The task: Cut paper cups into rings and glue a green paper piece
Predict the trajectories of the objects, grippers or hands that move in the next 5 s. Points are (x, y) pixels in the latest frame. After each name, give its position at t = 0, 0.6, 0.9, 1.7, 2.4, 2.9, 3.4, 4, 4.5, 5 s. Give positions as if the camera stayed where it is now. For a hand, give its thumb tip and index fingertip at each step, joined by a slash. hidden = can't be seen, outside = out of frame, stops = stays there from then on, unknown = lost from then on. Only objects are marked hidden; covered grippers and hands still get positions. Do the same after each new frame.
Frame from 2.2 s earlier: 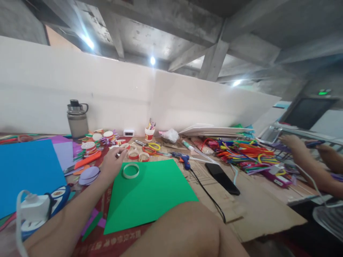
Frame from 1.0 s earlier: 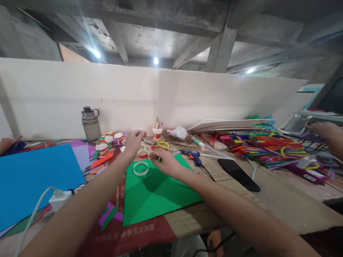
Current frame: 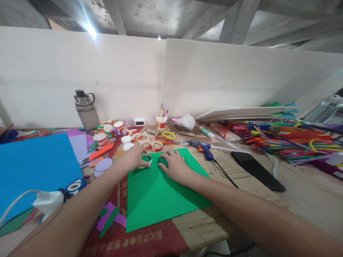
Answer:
green paper sheet: (163, 189) (163, 189) (163, 189) (172, 195) (169, 198) (164, 199) (166, 187) (163, 181) (166, 180) (165, 176)
white paper cup rim ring: (144, 161) (143, 159) (144, 158) (147, 177) stops
red paper cup ring: (157, 146) (157, 146) (157, 146) (157, 146) (144, 145) (141, 141) (138, 137) stops
left hand: (149, 165)/(147, 155) (154, 166)/(150, 149) (153, 151)/(148, 153) (151, 158)/(145, 162) (151, 163)/(147, 166) (149, 161)/(146, 164) (139, 160)/(137, 164) (148, 155)/(144, 153) (151, 157)/(145, 149) (150, 152)/(147, 147)
right hand: (160, 164)/(161, 158) (156, 163)/(158, 157) (158, 162)/(158, 157) (171, 143)/(170, 142) (150, 148)/(149, 148) (120, 146)/(116, 141) (167, 158)/(167, 154) (157, 159)/(152, 153) (163, 156)/(160, 148) (154, 170)/(147, 159)

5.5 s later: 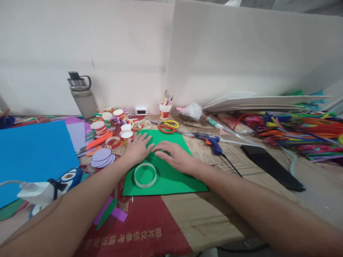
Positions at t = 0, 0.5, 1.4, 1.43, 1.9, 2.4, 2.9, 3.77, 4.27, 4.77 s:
green paper sheet: (162, 168) (164, 157) stops
blue hot glue gun: (211, 141) (211, 141) (212, 137) (212, 137) (217, 139) (217, 139) (217, 139) (214, 136) (213, 134) (218, 138)
right hand: (155, 155)/(151, 153) (162, 151)/(160, 141) (198, 127)/(197, 128) (197, 127)/(197, 129) (181, 131)/(180, 127) (184, 138)/(176, 133) (199, 127)/(195, 129) (215, 143)/(217, 136) (211, 140)/(217, 135) (254, 160)/(266, 156)

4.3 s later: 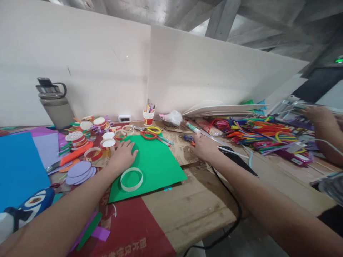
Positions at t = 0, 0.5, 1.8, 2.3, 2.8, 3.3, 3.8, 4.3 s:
blue hot glue gun: (191, 140) (196, 143) (196, 143) (188, 140) (181, 137) (179, 135) (185, 132) (190, 128)
right hand: (191, 145)/(195, 140) (225, 160)/(233, 156) (148, 153)/(148, 157) unknown

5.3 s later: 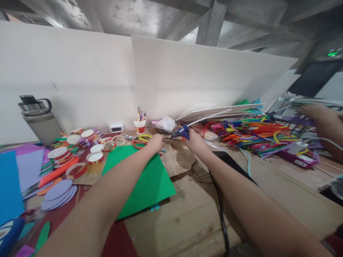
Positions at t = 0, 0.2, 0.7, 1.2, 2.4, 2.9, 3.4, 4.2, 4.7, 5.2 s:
blue hot glue gun: (182, 133) (181, 132) (182, 132) (179, 134) (186, 132) (179, 133) (179, 134) (180, 133) (188, 130) (192, 128)
left hand: (164, 144)/(164, 142) (163, 144)/(163, 143) (162, 144)/(163, 145) (160, 148)/(163, 145) (162, 143)/(163, 144) (161, 143)/(163, 144) (188, 118)/(190, 119) (174, 132)/(171, 135) (171, 148)/(174, 144) (170, 149)/(175, 145)
right hand: (187, 139)/(187, 134) (186, 140)/(184, 134) (189, 139)/(184, 135) (184, 140)/(182, 136) (191, 138)/(190, 133) (185, 140)/(181, 134) (185, 140)/(182, 134) (185, 139)/(182, 134) (193, 135)/(192, 131) (195, 135)/(197, 131)

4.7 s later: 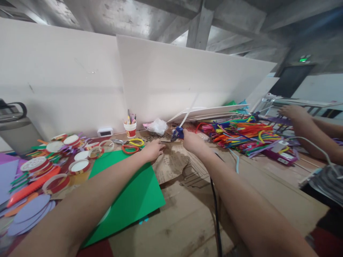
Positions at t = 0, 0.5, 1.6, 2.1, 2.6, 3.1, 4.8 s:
green paper sheet: (131, 196) (131, 196) (131, 196) (131, 196) (131, 196) (131, 196) (104, 200)
blue hot glue gun: (178, 133) (182, 132) (194, 134) (193, 135) (191, 134) (189, 135) (197, 165)
left hand: (163, 152)/(165, 148) (161, 153)/(167, 149) (164, 155)/(168, 149) (178, 155)/(169, 150) (177, 155)/(171, 149) (178, 157)/(171, 145) (164, 171)/(160, 173)
right hand: (184, 139)/(183, 134) (186, 139)/(188, 134) (186, 139)/(190, 137) (184, 139)/(190, 137) (182, 139)/(188, 137) (183, 142)/(187, 139) (201, 175)/(197, 164)

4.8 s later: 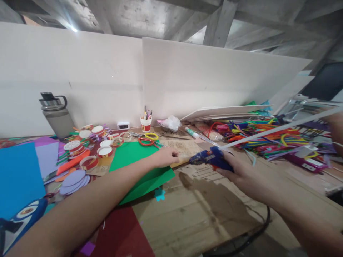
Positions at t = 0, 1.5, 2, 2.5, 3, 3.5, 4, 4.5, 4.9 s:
blue hot glue gun: (212, 157) (198, 162) (209, 161) (203, 162) (203, 161) (205, 163) (211, 166) (209, 167) (211, 169)
brown cardboard scrap: (182, 151) (184, 151) (185, 151) (185, 150) (185, 151) (185, 151) (187, 153) (188, 153) (175, 145)
left hand: (179, 161)/(175, 162) (176, 156)/(172, 157) (177, 159)/(174, 158) (178, 160)/(175, 161) (177, 160)/(175, 160) (179, 162)/(177, 162) (181, 168)/(182, 168) (187, 164)/(186, 165) (241, 160)/(243, 164)
right hand: (215, 166)/(211, 156) (205, 170)/(196, 163) (216, 169)/(209, 163) (210, 172)/(204, 166) (208, 170)/(203, 164) (208, 170)/(208, 170) (214, 172)/(212, 173) (214, 174)/(213, 174) (211, 171)/(207, 165)

